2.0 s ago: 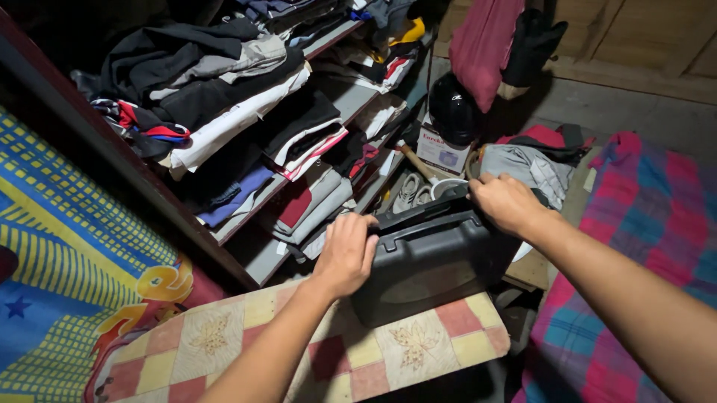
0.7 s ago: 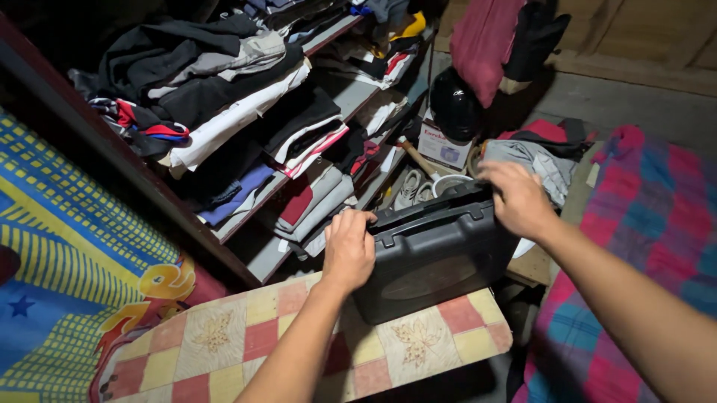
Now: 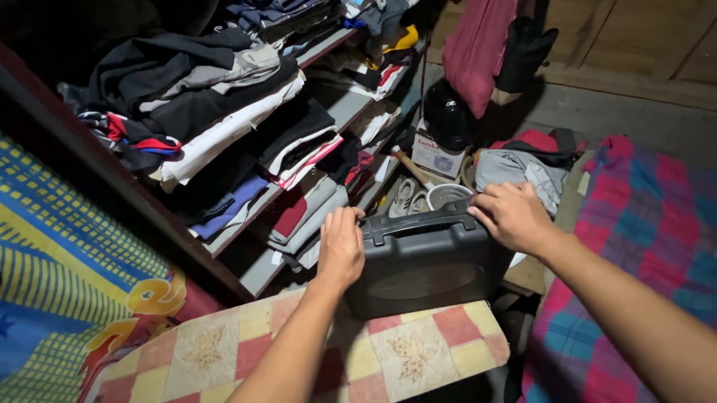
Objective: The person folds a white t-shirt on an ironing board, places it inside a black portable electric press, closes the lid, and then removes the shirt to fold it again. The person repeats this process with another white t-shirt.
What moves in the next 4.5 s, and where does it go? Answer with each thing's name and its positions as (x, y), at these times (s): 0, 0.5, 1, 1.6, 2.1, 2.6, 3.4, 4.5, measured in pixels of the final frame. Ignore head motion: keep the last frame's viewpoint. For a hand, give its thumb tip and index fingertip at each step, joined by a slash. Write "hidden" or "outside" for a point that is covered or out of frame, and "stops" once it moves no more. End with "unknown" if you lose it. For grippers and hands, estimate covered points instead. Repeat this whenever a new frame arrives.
left hand: (356, 227)/(361, 215) (393, 235)/(380, 218) (398, 235)/(388, 225) (398, 235)/(388, 224) (396, 232)/(382, 219) (361, 228)/(356, 216) (363, 230)/(359, 227) (335, 289)/(314, 233)
right hand: (472, 214)/(473, 208) (468, 212)/(478, 207) (476, 214)/(488, 187) (483, 220)/(474, 201) (472, 238)/(472, 204) (471, 244)/(473, 202) (453, 241)/(449, 191) (381, 237)/(394, 230)

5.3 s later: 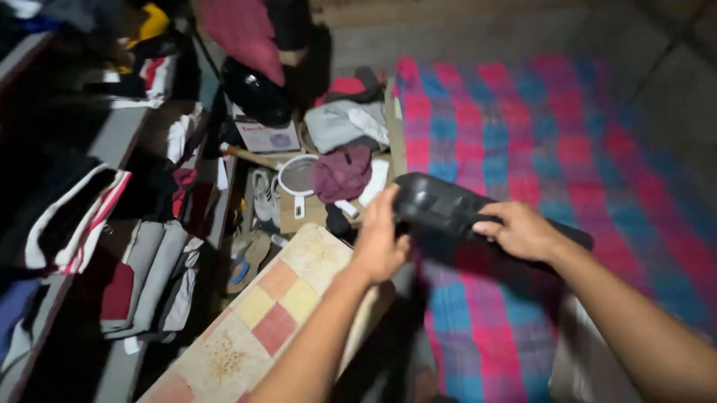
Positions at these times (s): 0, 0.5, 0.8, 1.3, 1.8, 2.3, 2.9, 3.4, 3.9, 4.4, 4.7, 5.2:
black hard plastic case: (484, 224) (520, 249) (501, 253) (506, 259) (483, 262) (475, 260) (475, 260) (475, 260) (475, 260) (475, 260) (477, 252) (479, 247)
left hand: (406, 240)/(396, 185) (442, 278)/(439, 236) (432, 291)/(433, 256) (419, 289)/(421, 258) (392, 258)/(388, 232) (275, 327)/(263, 301) outside outside outside (261, 341)/(236, 305) (342, 270)/(338, 227) (402, 264)/(393, 218)
right hand: (475, 230)/(478, 231) (492, 254)/(493, 248) (477, 289)/(474, 280) (454, 296)/(454, 277) (459, 284)/(459, 262) (358, 311)/(346, 293) outside/(266, 382) outside/(279, 367) outside/(279, 372) (346, 338)/(344, 316) (448, 297)/(453, 280) (487, 310)/(485, 297)

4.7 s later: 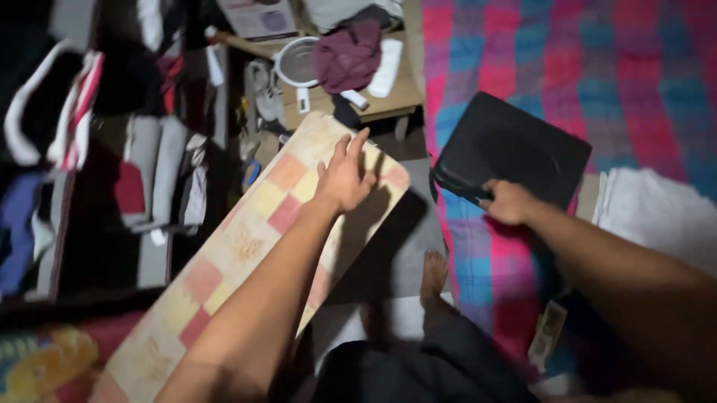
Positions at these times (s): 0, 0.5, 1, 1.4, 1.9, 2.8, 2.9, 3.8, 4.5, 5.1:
black hard plastic case: (513, 157) (514, 152) (528, 148) (534, 132) (525, 84) (235, 224) (233, 229) (243, 246) (242, 241) (242, 237)
left hand: (369, 177)/(364, 130) (434, 169)/(425, 118) (422, 173)/(414, 130) (392, 183)/(377, 144) (361, 194)/(342, 156) (167, 380)/(190, 360) (179, 381)/(191, 366) (232, 360)/(237, 354) (220, 387)/(227, 375) (228, 373)/(208, 388)
right hand: (481, 203)/(486, 186) (520, 216)/(518, 203) (506, 199)/(503, 190) (506, 175)/(515, 177) (525, 44)/(529, 42) (209, 331)/(212, 320) (212, 340)/(215, 330) (288, 340)/(252, 322) (287, 341)/(260, 319) (298, 283)/(309, 273)

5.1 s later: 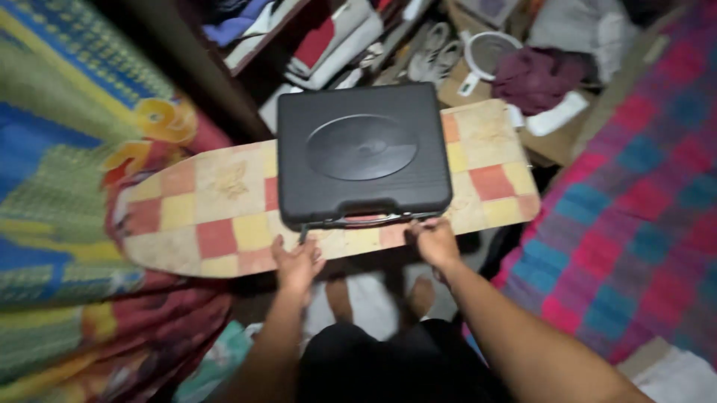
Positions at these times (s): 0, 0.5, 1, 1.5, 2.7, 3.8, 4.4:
black hard plastic case: (363, 154) (366, 145) (362, 142) (381, 156) (381, 183) (411, 175) (403, 145)
left hand: (313, 240)/(281, 237) (358, 258)/(335, 243) (371, 266)/(360, 247) (379, 236)/(376, 214) (398, 245)/(398, 240) (399, 101)/(399, 96) (387, 23)/outside
right hand: (414, 223)/(424, 223) (414, 206)/(432, 205) (424, 210)/(423, 217) (440, 230)/(439, 233) (431, 274)/(433, 250) (440, 276)/(429, 232) (438, 275)/(429, 239)

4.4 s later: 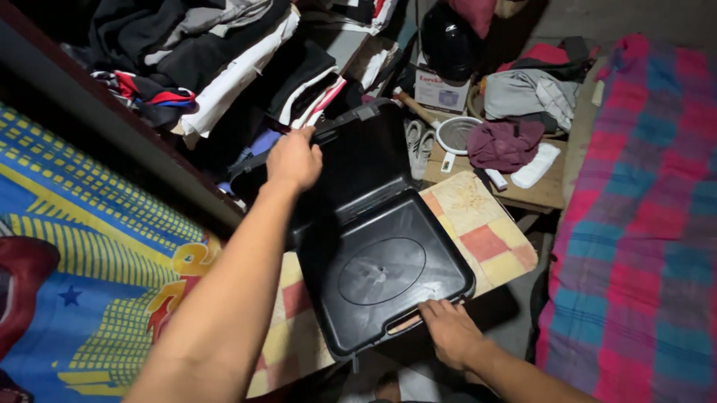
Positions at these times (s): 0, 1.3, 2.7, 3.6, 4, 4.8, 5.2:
black hard plastic case: (364, 229) (362, 274) (714, 268) (672, 248) (659, 244) (660, 243) (676, 249)
left hand: (317, 148)/(313, 129) (397, 340)/(400, 329) (652, 304)/(644, 305) (623, 301)/(619, 300) (620, 297)/(618, 298) (615, 300)/(612, 300) (627, 312)/(612, 297)
right hand: (440, 339)/(422, 304) (464, 376)/(459, 350) outside outside (696, 328)/(703, 328) (693, 323)/(713, 313) (701, 335)/outside

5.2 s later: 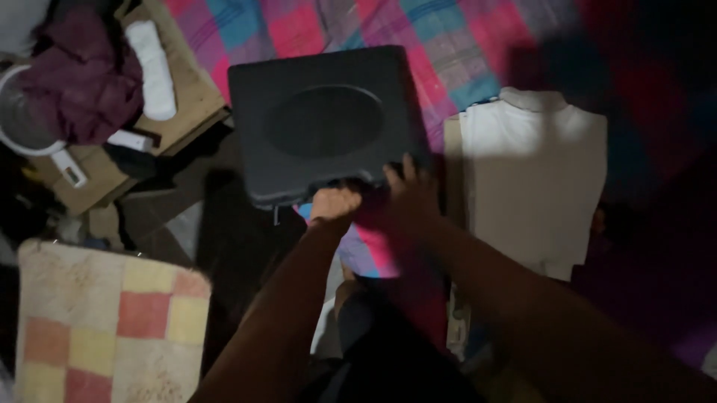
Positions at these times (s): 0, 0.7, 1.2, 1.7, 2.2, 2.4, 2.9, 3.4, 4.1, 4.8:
black hard plastic case: (327, 125) (328, 127) (332, 128) (340, 138) (332, 126) (320, 108) (313, 94) (316, 96) (335, 115) (305, 169)
left hand: (360, 197)/(342, 197) (352, 200)/(353, 186) (347, 202)/(348, 190) (326, 83)/(320, 51) (324, 86)/(306, 15) (336, 154)/(318, 105) (329, 229)/(320, 202) (331, 224)/(326, 213) (342, 245)/(334, 234) (298, 321)/(292, 297)
right hand: (391, 199)/(388, 163) (399, 194)/(397, 191) (411, 170)/(435, 143) (406, 167)/(412, 155) (399, 203)/(401, 200) (388, 214)/(388, 218) (393, 201)/(379, 178) (394, 198)/(381, 178) (396, 210)/(389, 193) (363, 296)/(358, 283)

